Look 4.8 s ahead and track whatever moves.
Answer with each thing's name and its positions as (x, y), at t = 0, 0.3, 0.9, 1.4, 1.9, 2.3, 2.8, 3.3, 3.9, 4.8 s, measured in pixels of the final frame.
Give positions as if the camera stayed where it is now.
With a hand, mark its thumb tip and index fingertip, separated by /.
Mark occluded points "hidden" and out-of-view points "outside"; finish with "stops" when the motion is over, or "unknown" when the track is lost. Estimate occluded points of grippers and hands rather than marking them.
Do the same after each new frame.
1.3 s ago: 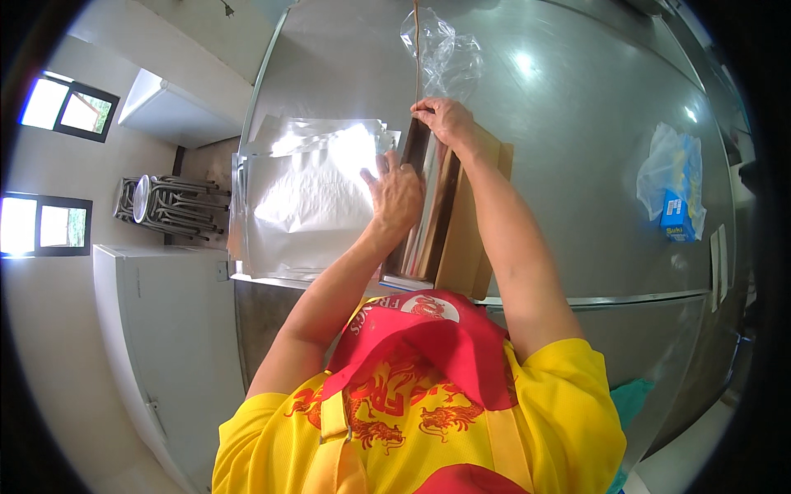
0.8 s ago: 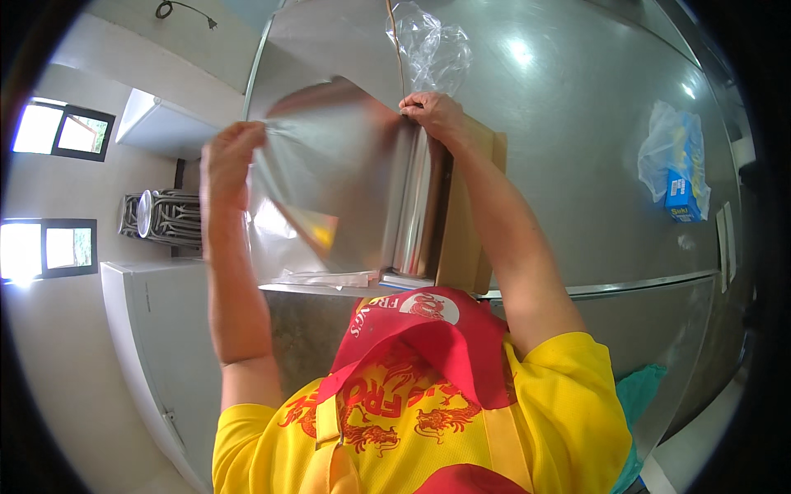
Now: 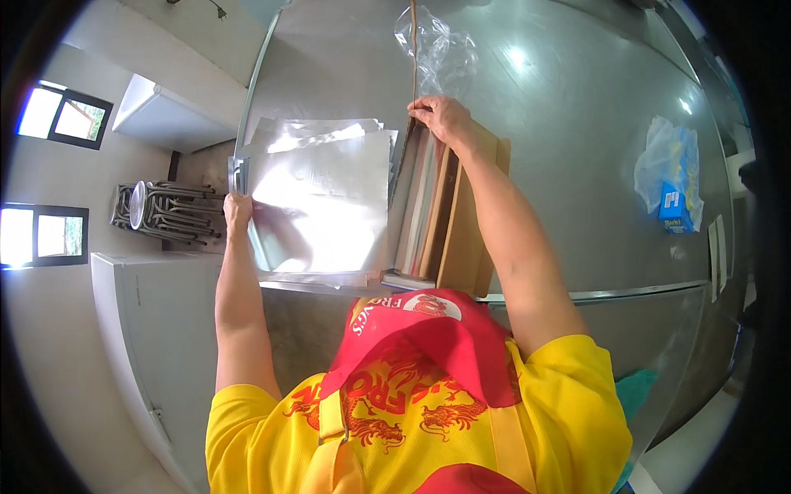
aluminum foil sheet: (321, 204) (308, 211) (300, 213) (300, 213) hidden hidden hidden hidden hidden hidden
aluminum foil sheet: hidden hidden hidden (379, 176) (298, 167) (315, 191) (313, 221) (304, 217) hidden hidden
aluminum foil sheet: hidden hidden hidden hidden hidden hidden hidden hidden (312, 180) (310, 219)
left hand: (244, 198)/(243, 200) (236, 211)/(235, 216) (413, 195)/(404, 183) (346, 147)/(341, 146) (203, 113)/(204, 123) (233, 163)/(232, 170) (242, 201)/(237, 206) (410, 184)/(401, 176) (237, 125)/(243, 126) (238, 211)/(233, 214)

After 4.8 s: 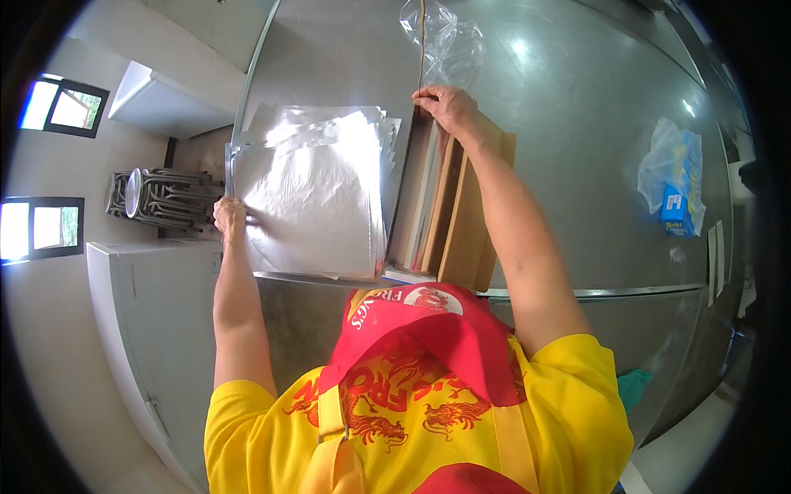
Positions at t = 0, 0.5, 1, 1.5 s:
aluminum foil sheet: hidden hidden (340, 170) (320, 159)
left hand: (236, 198)/(231, 201) (415, 185)/(405, 176) (298, 129)/(299, 130) (222, 98)/(231, 98)

